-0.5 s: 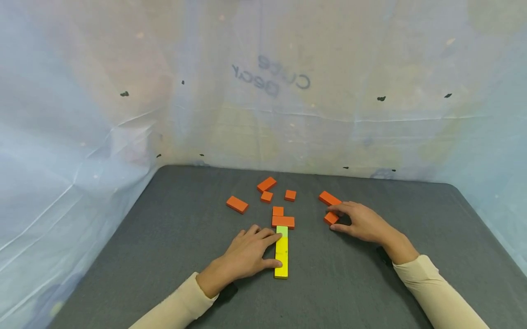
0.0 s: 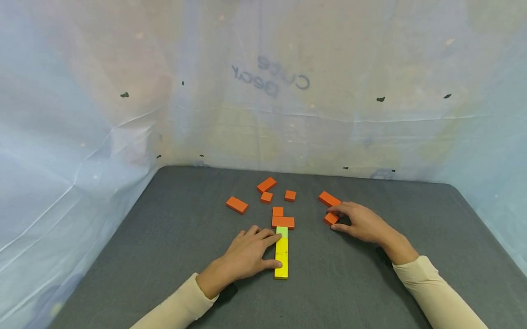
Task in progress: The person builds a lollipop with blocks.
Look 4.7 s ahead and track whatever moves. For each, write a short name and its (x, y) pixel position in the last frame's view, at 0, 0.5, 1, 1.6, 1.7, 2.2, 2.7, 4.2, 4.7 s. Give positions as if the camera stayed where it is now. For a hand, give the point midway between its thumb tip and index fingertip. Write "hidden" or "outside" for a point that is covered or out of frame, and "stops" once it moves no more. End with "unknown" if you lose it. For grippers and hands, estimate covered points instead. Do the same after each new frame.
small orange square block: (331, 218) (332, 216) (332, 216) (330, 214) (329, 214) (330, 212) (326, 210) (303, 209) (293, 209)
right hand: (327, 220) (329, 217) (329, 217) (327, 216) (327, 215) (328, 213) (323, 211) (299, 210) (289, 210)

